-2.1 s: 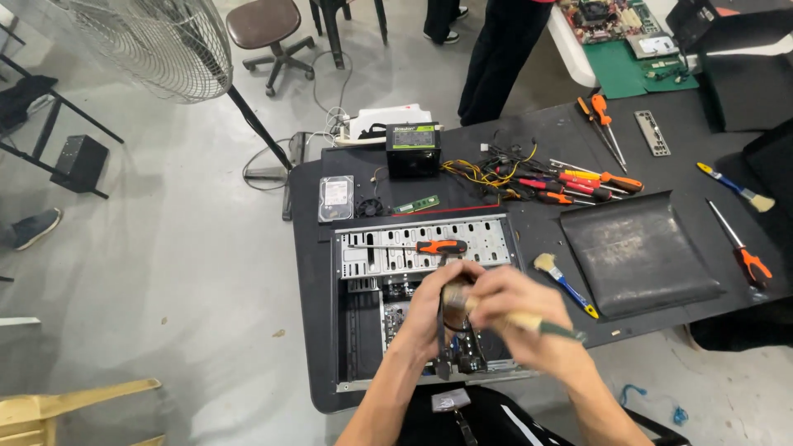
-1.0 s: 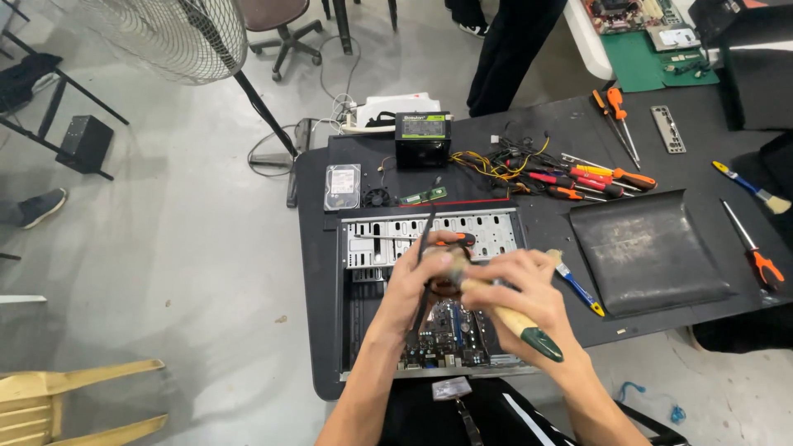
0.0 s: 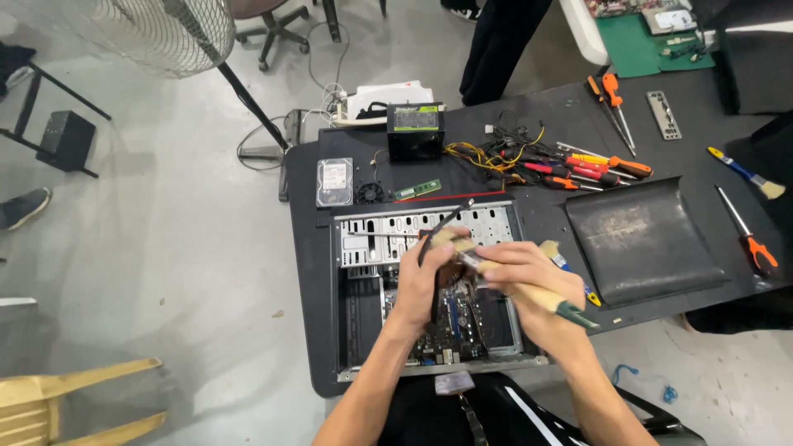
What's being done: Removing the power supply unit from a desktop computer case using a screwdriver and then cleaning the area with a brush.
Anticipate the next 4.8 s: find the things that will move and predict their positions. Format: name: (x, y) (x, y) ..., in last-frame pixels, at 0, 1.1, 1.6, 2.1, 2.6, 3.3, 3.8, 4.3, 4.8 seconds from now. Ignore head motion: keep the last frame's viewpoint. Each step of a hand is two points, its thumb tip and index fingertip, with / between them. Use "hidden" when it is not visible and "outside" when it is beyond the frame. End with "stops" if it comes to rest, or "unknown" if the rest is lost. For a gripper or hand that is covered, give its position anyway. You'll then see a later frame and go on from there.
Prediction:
black SATA cable: (434, 275) (424, 275) (413, 275) (416, 324) (410, 325) (390, 319) (397, 319) (409, 314) (404, 317)
wooden paintbrush with green tip: (514, 282) (500, 326) (495, 323) (561, 227) (546, 205) (506, 308) (513, 323) (529, 315) (504, 338)
left hand: (451, 246)/(467, 236) (447, 242)/(473, 245) (433, 239)/(458, 234) (438, 270)/(465, 268) (429, 276)/(455, 276) (408, 248)/(409, 294) (424, 250)/(411, 293) (437, 252)/(421, 291) (444, 260)/(422, 295)
right hand: (489, 290)/(478, 293) (485, 306)/(475, 311) (472, 336)/(460, 337) (529, 225)/(532, 217) (521, 202)/(523, 200) (466, 286)/(459, 269) (463, 286)/(456, 276) (449, 283)/(457, 267) (440, 280)/(450, 274)

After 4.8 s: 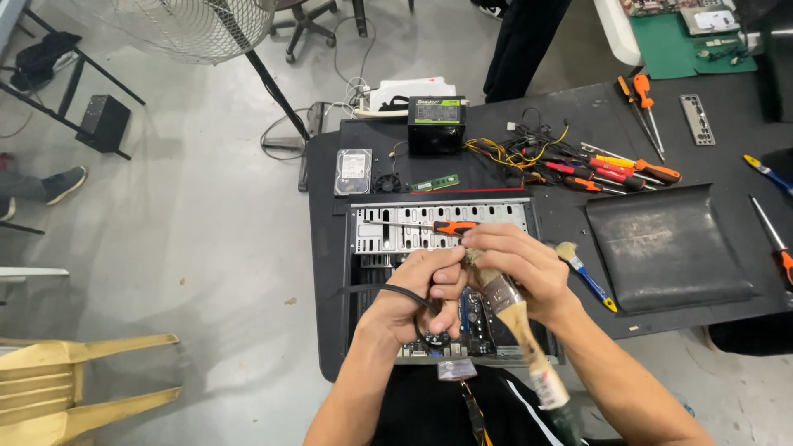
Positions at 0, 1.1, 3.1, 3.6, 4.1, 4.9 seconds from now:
black SATA cable: (419, 301) (399, 211) (372, 132) (381, 135) (376, 144) (376, 144)
wooden paintbrush with green tip: (518, 325) (674, 261) hidden hidden (641, 357) hidden
left hand: (462, 248)/(438, 281) (405, 162)/(410, 195) (372, 129)/(361, 135) (389, 128)/(379, 139) (365, 145)/(364, 145) (451, 299)/(464, 278)
right hand: (457, 265)/(468, 259) (629, 231)/(634, 234) unknown

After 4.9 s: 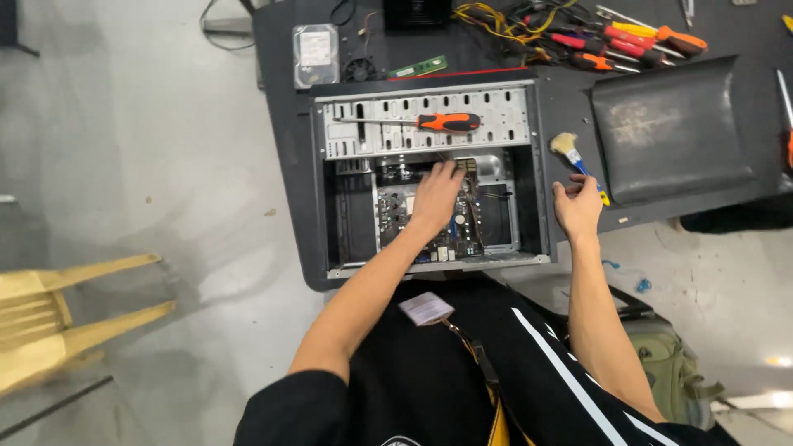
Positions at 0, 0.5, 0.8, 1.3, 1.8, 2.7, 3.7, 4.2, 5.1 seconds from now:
orange and black screwdriver: (419, 123) (419, 123) (419, 123) (419, 123) (419, 123) (419, 123) (419, 123) (424, 118) (442, 195)
bundle of thin case wires: (472, 204) (463, 201) (474, 211) (466, 212) (471, 212) (500, 163) (500, 164) (474, 177) (471, 171)
left hand: (446, 198)/(461, 173) (439, 190)/(459, 176) (471, 207)/(480, 202) (472, 234)/(475, 217) (464, 220)/(467, 213) (487, 176)/(504, 157) (484, 173)/(481, 176) (491, 207)/(485, 197) (366, 218)/(372, 203)
right hand: (557, 187)/(574, 180) (589, 202)/(593, 196) (532, 186)/(528, 183) (474, 236)/(476, 235) (475, 227)/(484, 224) (589, 204)/(569, 199) (576, 198)/(568, 199) (468, 132)/(475, 90) (441, 179)/(454, 171)

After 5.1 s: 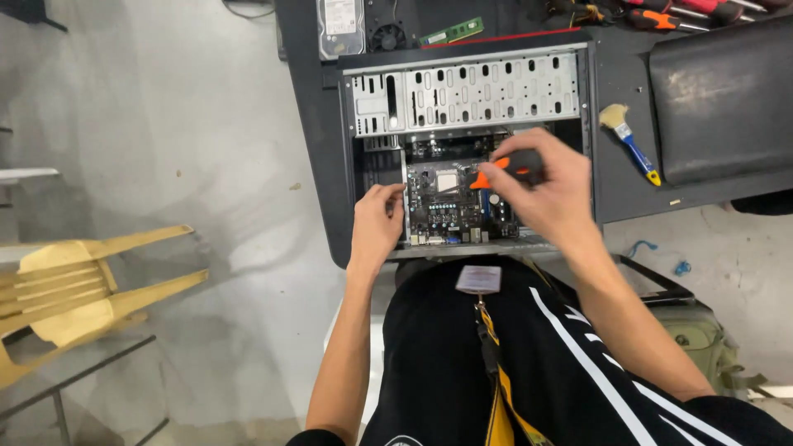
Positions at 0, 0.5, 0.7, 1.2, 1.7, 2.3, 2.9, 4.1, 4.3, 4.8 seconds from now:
orange and black screwdriver: (481, 181) (422, 202) (419, 203) (417, 209) (410, 218) (411, 220) (410, 220) (407, 224) (404, 224) (391, 233)
left hand: (397, 201)/(403, 186) (399, 221)/(404, 209) (400, 221)/(405, 211) (401, 221)/(406, 210) (404, 234)/(407, 232) (406, 231)/(405, 229) (402, 228)/(407, 225) (407, 228)/(403, 237) (418, 235)/(403, 237) (412, 236)/(405, 235)
right hand: (483, 165)/(497, 156) (404, 210)/(411, 199) (401, 210)/(409, 200) (401, 214)/(407, 206) (397, 232)/(398, 219) (408, 234)/(396, 224) (405, 233)/(397, 224) (411, 236)/(391, 238) (415, 253)/(400, 219) (410, 235)/(417, 245)

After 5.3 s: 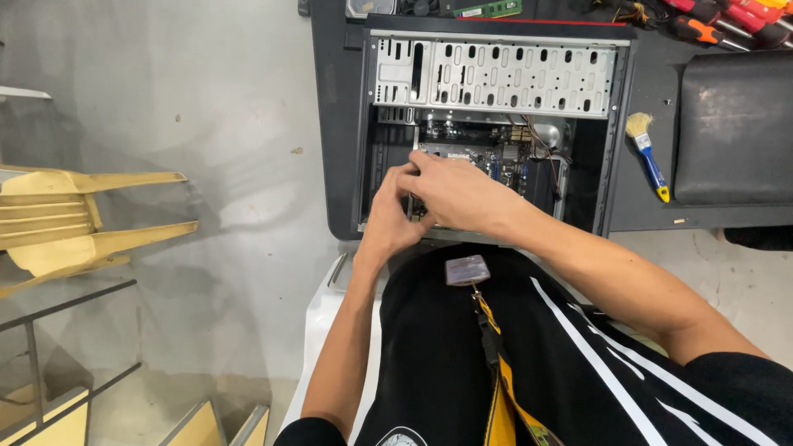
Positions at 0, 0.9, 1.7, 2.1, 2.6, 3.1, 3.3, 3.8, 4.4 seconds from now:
orange and black screwdriver: (410, 202) (398, 204) (412, 203) (418, 194) (457, 169) (628, 105) (770, 131) (756, 222) (772, 132)
left hand: (436, 213)/(423, 175) (423, 211)/(402, 212) (429, 207)/(419, 194) (433, 206)/(417, 173) (414, 203)/(422, 183) (434, 127)/(447, 114) outside outside (488, 135)/(495, 131)
right hand: (429, 200)/(412, 189) (423, 211)/(417, 232) (418, 208)/(416, 202) (424, 198)/(417, 185) (470, 167)/(462, 156) (698, 86)/(727, 60) outside outside outside

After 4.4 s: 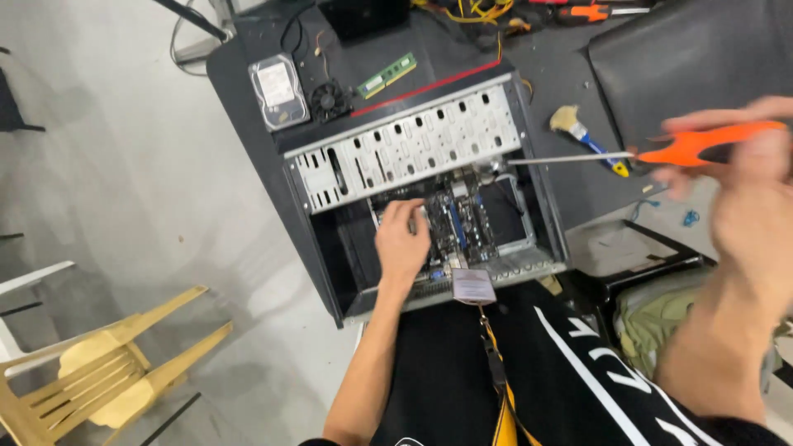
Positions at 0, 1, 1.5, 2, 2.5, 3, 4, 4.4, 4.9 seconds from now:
orange and black screwdriver: (638, 156) (487, 190) (484, 187) (473, 176) (471, 186) (476, 194) (533, 189) (595, 159) (609, 164)
left hand: (414, 210)/(421, 202) (449, 227)/(447, 201) (448, 226)/(448, 199) (479, 182)/(479, 178) (480, 187)/(477, 186) (489, 193)/(476, 194) (472, 199)/(463, 179) (476, 197)/(480, 192) (379, 67)/(381, 65)
right hand: (746, 126)/(722, 127) (485, 193)/(496, 179) (481, 191)/(487, 177) (474, 194)/(474, 167) (489, 196)/(492, 213) (497, 201)/(480, 209) (574, 181)/(556, 200) (676, 145)/(640, 159) (641, 200)/(657, 175)

